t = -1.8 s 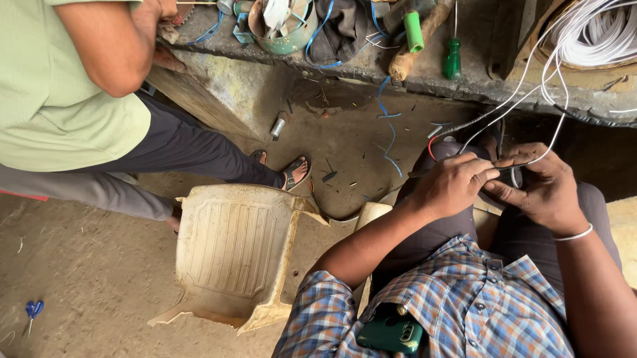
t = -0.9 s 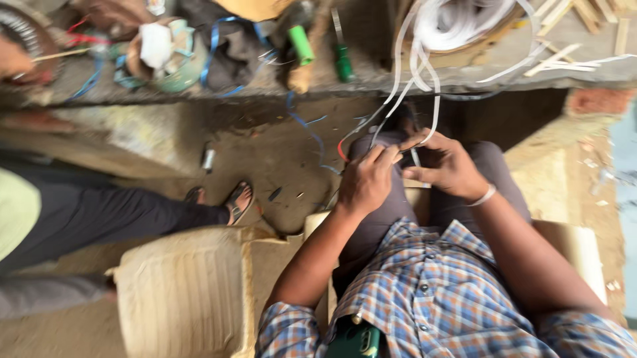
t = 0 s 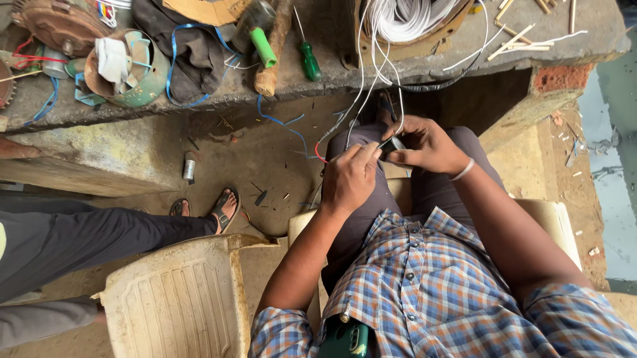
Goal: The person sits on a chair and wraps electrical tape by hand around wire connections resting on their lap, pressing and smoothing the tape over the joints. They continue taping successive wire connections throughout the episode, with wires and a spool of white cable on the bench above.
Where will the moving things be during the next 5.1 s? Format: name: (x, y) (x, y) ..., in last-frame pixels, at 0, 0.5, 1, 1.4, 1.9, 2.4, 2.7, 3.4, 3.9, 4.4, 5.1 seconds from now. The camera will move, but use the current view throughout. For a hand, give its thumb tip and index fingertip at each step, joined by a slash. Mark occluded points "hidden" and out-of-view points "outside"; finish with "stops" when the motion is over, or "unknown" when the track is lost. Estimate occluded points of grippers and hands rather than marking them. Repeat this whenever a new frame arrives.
white wires spliced to black cable: (383, 143) (388, 137) (396, 139) (391, 139) (375, 140) (384, 144) (378, 140) stops
left hand: (378, 154)/(376, 148) (383, 146)/(380, 146) (394, 148)/(388, 147) (382, 150)/(383, 146) (373, 144)/(369, 147) (378, 149)/(374, 150) (372, 143)/(370, 143) (374, 145)/(372, 141) stops
right hand: (394, 161)/(387, 141) (394, 159)/(390, 139) (396, 128)/(398, 118) (399, 158)/(392, 136) (377, 159)/(373, 141) (378, 137)/(376, 119) (379, 158)/(378, 137) (377, 160)/(377, 138) (376, 135)/(371, 122) (390, 146)/(378, 128) (385, 158)/(383, 133)

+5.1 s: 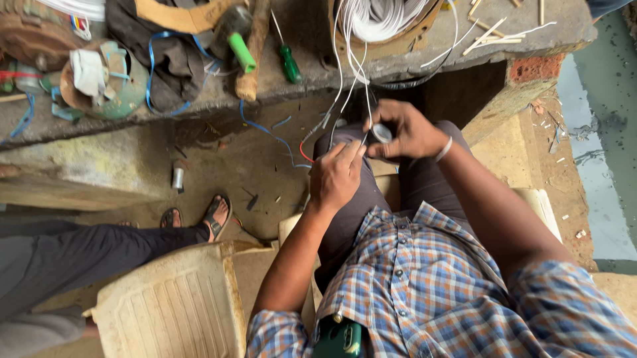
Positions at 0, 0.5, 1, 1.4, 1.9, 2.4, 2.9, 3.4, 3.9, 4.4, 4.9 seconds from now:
black electrical tape roll: (379, 133) (375, 144) (376, 133) (388, 134) (394, 126) (398, 176) (392, 189) (389, 195) (354, 185) (364, 176) (392, 102)
white wires spliced to black cable: (365, 136) (365, 138) (361, 132) (369, 133) (377, 95) (358, 124) (357, 129) (357, 129) (335, 145) (354, 144) (354, 131)
left hand: (360, 147)/(359, 141) (361, 146)/(359, 141) (359, 145)/(358, 139) (362, 141)/(361, 137) (395, 54)/(410, 59) (370, 141)/(369, 129) (392, 187)/(389, 171) (381, 179)/(383, 176) (321, 136)/(312, 125) (356, 151)/(359, 143) (342, 141)/(341, 136)
right hand: (371, 156)/(368, 132) (364, 136)/(355, 121) (378, 141)/(356, 124) (380, 143)/(371, 125) (373, 149)/(389, 118) (394, 192)/(388, 160) (386, 202)/(383, 167) (387, 209)/(379, 176) (360, 197)/(358, 173) (357, 187)/(348, 155) (409, 113)/(382, 96)

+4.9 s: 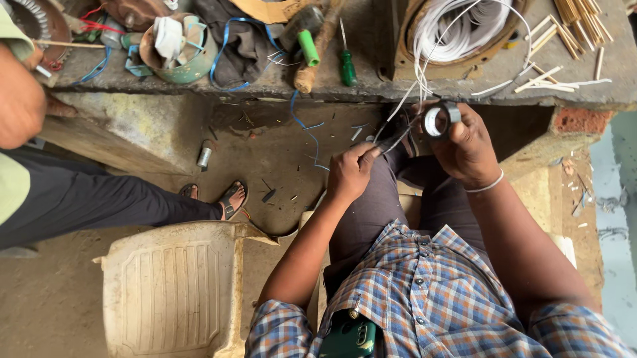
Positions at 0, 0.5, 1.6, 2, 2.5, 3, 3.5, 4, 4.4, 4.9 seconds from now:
black electrical tape roll: (439, 120) (388, 153) (396, 170) (384, 164) (392, 171) (395, 164) (388, 135) (388, 155) (393, 167) (387, 168)
white wires spliced to black cable: (389, 144) (381, 154) (393, 154) (397, 156) (383, 162) (387, 153) (401, 141) (403, 152) (386, 158) (378, 163)
left hand: (379, 150)/(378, 145) (374, 161)/(373, 142) (381, 164)/(387, 154) (385, 166)/(384, 156) (376, 165)/(372, 165) (384, 161)/(380, 159) (397, 153)/(392, 152) (383, 163)/(380, 159) (373, 163)/(373, 161) (373, 163)/(369, 163)
right hand: (454, 132)/(429, 114) (387, 170)/(384, 138) (399, 187)/(395, 163) (401, 187)/(397, 154) (397, 190)/(391, 165) (392, 177)/(390, 157) (401, 147)/(413, 138) (398, 168)/(404, 149) (396, 190)/(391, 160) (383, 186)/(380, 161)

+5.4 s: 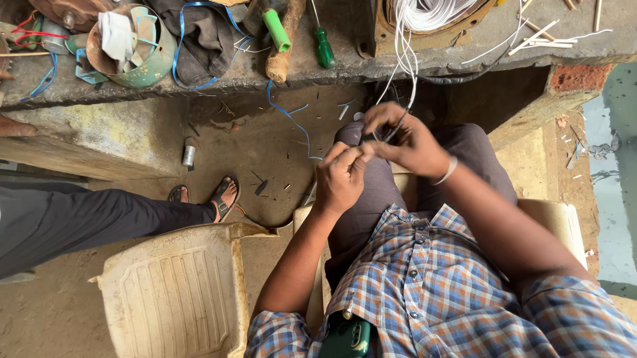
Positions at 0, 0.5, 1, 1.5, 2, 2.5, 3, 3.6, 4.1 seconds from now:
black electrical tape roll: (376, 137) (376, 127) (373, 151) (391, 143) (386, 138) (377, 131) (362, 144) (391, 141) (390, 136)
white wires spliced to black cable: (370, 142) (380, 138) (376, 135) (380, 138) (376, 136) (375, 138) (375, 130) (380, 134) (380, 134)
left hand: (367, 152)/(364, 149) (368, 153)/(369, 148) (365, 151)/(368, 139) (374, 145)/(370, 142) (374, 144)/(371, 143) (372, 148)/(370, 144) (365, 147)/(365, 142) (374, 142)/(371, 137) (374, 140)/(373, 137)
right hand: (367, 155)/(371, 138) (367, 147)/(379, 128) (386, 169)/(382, 134) (391, 161)/(383, 136) (375, 153)/(374, 129) (365, 139)/(378, 121) (384, 164)/(379, 132) (399, 154)/(388, 128) (388, 152)/(383, 130)

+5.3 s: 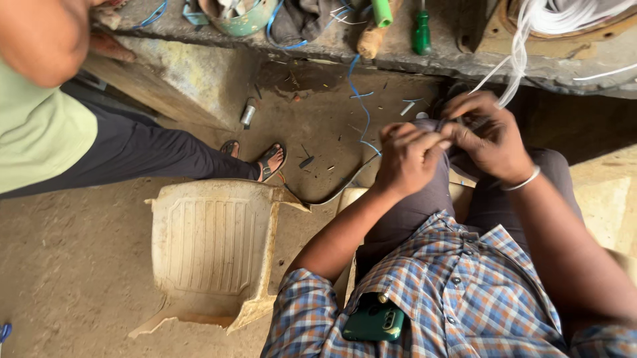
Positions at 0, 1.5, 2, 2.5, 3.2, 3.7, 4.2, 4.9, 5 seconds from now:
black electrical tape roll: (453, 127) (465, 137) (451, 127) (448, 136) (447, 132) (466, 137) (457, 138) (457, 134) (463, 138)
right hand: (446, 137)/(457, 123) (461, 155)/(463, 131) (452, 136)/(461, 124) (455, 153)/(458, 123) (452, 149)/(455, 124) (457, 157)/(456, 129) (446, 156)/(445, 132) (442, 152)/(443, 126) (447, 158)/(449, 132)

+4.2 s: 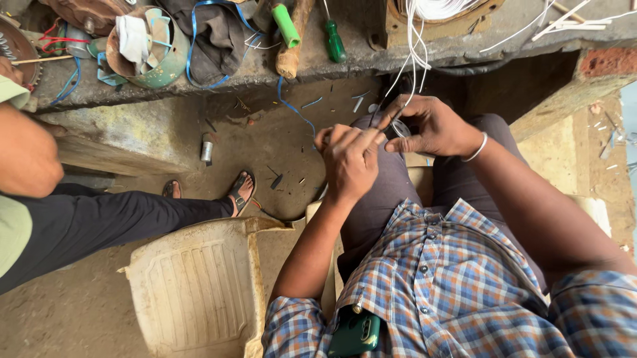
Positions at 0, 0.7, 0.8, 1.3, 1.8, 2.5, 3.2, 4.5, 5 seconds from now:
black electrical tape roll: (397, 129) (396, 126) (403, 128) (388, 115) (385, 129) (380, 132) (367, 126) (390, 123) (389, 126)
white wires spliced to black cable: (385, 127) (388, 125) (390, 128) (394, 124) (390, 113) (383, 109) (360, 109) (376, 125) (380, 119)
left hand: (381, 134)/(380, 132) (385, 136)/(383, 133) (386, 134)/(384, 134) (387, 138)/(384, 136) (383, 136)/(379, 131) (365, 139)/(372, 135) (352, 129)/(346, 128) (366, 135)/(364, 134) (374, 134)/(375, 129)
right hand: (392, 149)/(385, 127) (388, 147)/(381, 122) (395, 150)/(388, 126) (377, 129)/(379, 106) (398, 150)/(383, 117) (390, 153)/(374, 117) (365, 147)/(355, 118) (382, 148)/(376, 122) (384, 142)/(377, 123)

